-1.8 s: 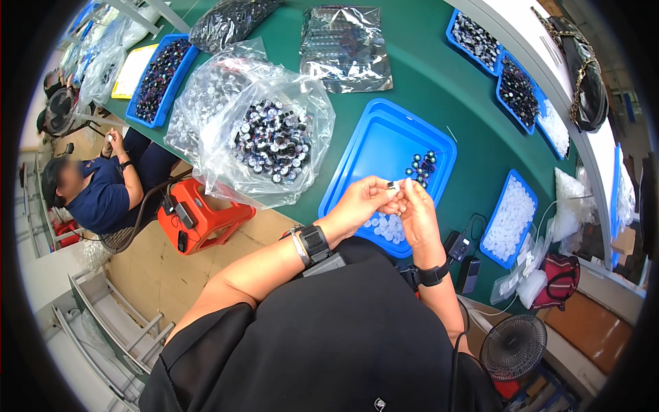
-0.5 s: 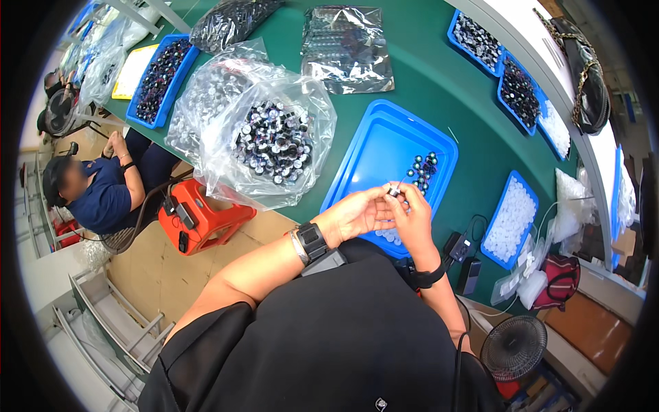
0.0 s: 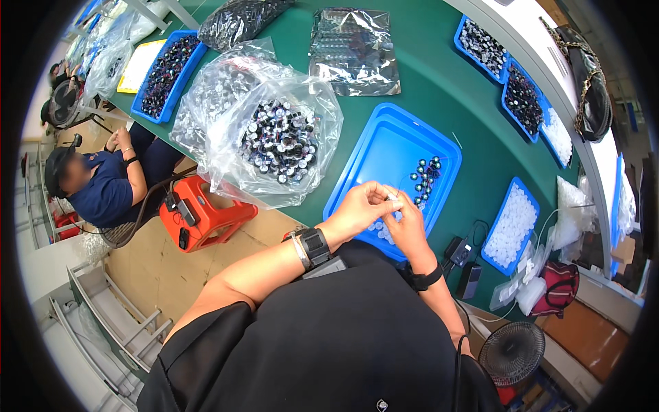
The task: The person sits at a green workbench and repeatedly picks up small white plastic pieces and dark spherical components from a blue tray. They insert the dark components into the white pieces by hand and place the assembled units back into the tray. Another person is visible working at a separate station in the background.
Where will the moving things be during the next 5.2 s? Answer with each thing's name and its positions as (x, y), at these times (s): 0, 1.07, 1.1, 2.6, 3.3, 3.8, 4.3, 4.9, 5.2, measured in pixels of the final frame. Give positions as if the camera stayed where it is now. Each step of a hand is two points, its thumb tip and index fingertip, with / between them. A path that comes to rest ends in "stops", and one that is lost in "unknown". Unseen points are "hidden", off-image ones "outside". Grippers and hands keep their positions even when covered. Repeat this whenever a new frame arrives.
dark spherical component: hidden (417, 208) (417, 209) hidden (426, 223) stops
left hand: (397, 202)/(392, 199) (345, 165)/(347, 165) (357, 178)/(359, 178) (394, 189)/(399, 191) (392, 189)/(399, 191) (393, 190)/(403, 189) (394, 193)/(404, 192) stops
right hand: (382, 209)/(388, 187) (414, 213)/(416, 209) (413, 213)/(415, 208) (413, 202)/(412, 202) (413, 207)/(416, 206) (413, 208)/(415, 208) (412, 207)/(414, 208) stops

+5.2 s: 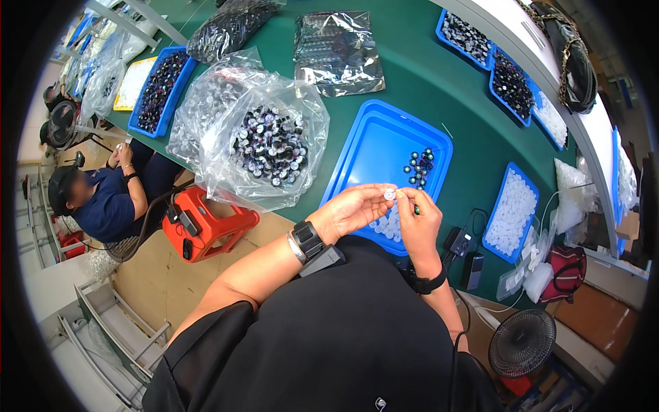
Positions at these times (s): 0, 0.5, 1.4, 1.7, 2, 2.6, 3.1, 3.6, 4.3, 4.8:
dark spherical component: (417, 209) (409, 217) (405, 213) (403, 205) (405, 203) (406, 205) (402, 204) (401, 200) (389, 196) (392, 193)
left hand: (383, 188)/(393, 188) (383, 188)/(391, 188) (382, 185)/(388, 186) (383, 185)/(388, 186) (380, 184)/(386, 185) (381, 183)/(385, 186) (381, 185)/(387, 188) (388, 194)/(390, 190) (394, 200)/(393, 191) (395, 202)/(393, 195)

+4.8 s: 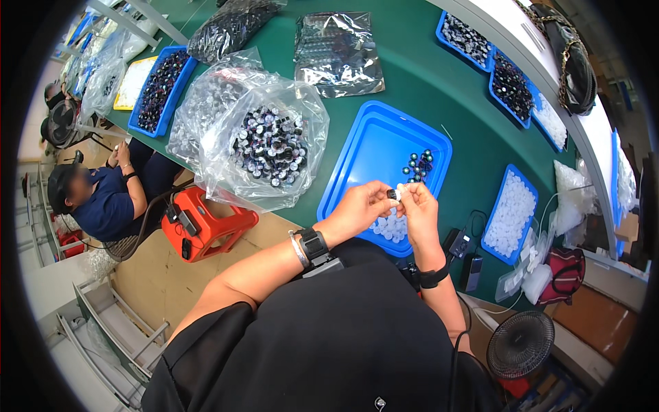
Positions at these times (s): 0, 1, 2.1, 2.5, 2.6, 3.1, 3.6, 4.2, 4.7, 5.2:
left hand: (394, 203)/(392, 196) (393, 205)/(393, 196) (383, 199)/(384, 194) (385, 203)/(385, 199) (384, 204)/(383, 199) (387, 196)/(388, 193) (379, 186)/(392, 194) (279, 144)/(296, 149) (387, 208)/(393, 200) (395, 181)/(396, 181)
right hand: (400, 187)/(400, 192) (399, 189)/(402, 195) (400, 186)/(390, 190) (391, 194)/(388, 193) (391, 195)/(387, 195) (397, 190)/(390, 184) (382, 199)/(385, 186) (406, 204)/(409, 201) (405, 194)/(409, 194) (411, 185)/(408, 187)

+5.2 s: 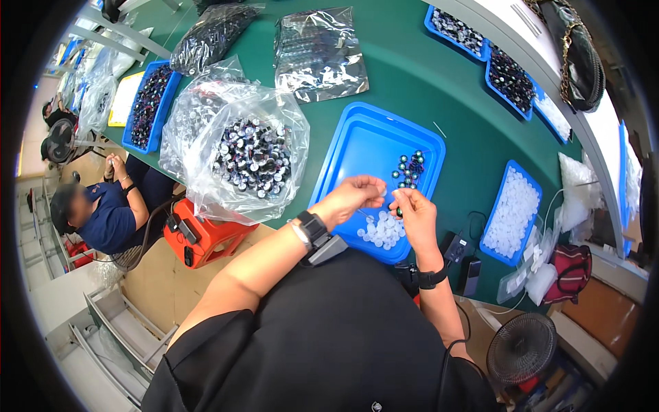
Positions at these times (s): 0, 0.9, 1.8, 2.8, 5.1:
dark spherical component: (396, 212) (387, 227) (388, 222) (387, 216) (373, 202)
small white plastic cap: (382, 191) (365, 200) (370, 199) (370, 198) (380, 200)
left hand: (382, 189)/(383, 187) (357, 187)/(373, 199) (362, 189)/(373, 200) (365, 193)/(371, 201) (373, 209)/(376, 205)
right hand: (396, 193)/(394, 195) (377, 215)/(379, 217) (379, 210)/(380, 211) (379, 207)/(383, 206) (383, 196)/(383, 197)

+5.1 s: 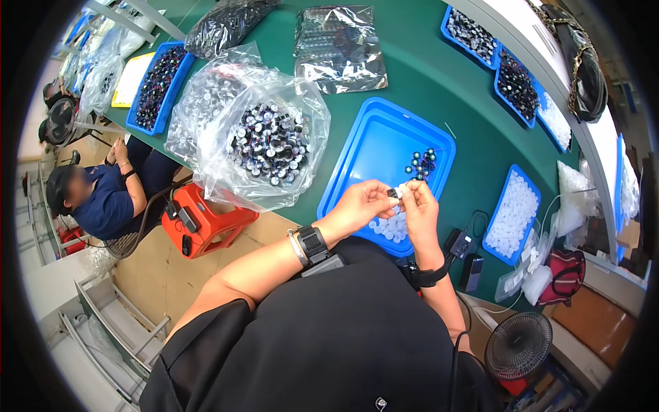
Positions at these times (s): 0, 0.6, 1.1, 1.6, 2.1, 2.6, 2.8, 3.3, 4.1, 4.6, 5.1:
dark spherical component: (392, 193) (393, 194) (393, 197) (390, 192) (388, 197) (383, 200) (376, 204) hidden hidden hidden hidden
small white plastic cap: (398, 192) (401, 193) (400, 195) (393, 188) (390, 193) (384, 196) hidden hidden hidden hidden hidden
dark spherical component: hidden hidden hidden hidden hidden hidden hidden (404, 202) (402, 192) (392, 197) (373, 199)
left hand: (392, 200)/(394, 196) (394, 200)/(396, 195) (394, 203)/(394, 200) (383, 188)/(394, 196) (381, 191)/(395, 200) (379, 190)/(388, 201) (375, 194)/(381, 204) (282, 145)/(293, 147) (387, 209)/(390, 203) (390, 189)/(391, 190) (374, 196)/(375, 201)
right hand: (402, 187)/(401, 189) (403, 188)/(399, 193) (399, 192)/(401, 197) (400, 192)/(397, 184) (383, 203)/(389, 192) (376, 205)/(386, 202) (369, 210)/(380, 207) (409, 203)/(412, 198) (408, 197)/(412, 199) (397, 197)/(397, 201) (389, 202)/(390, 205)

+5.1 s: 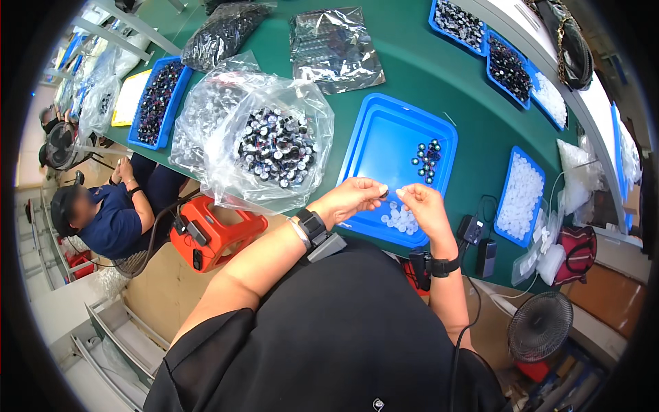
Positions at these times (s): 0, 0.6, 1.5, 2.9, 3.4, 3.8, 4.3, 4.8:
dark spherical component: (383, 191) (404, 194) (425, 210) (417, 204) (415, 203) stops
left hand: (384, 187)/(385, 193) (393, 190)/(403, 195) (388, 180)/(400, 178) (384, 170)/(397, 184) (387, 173)/(397, 187) (390, 174)/(399, 187) stops
right hand: (399, 192)/(400, 196) (414, 182)/(411, 181) (412, 197)/(414, 199) (404, 196)/(405, 199) (404, 194)/(403, 193) stops

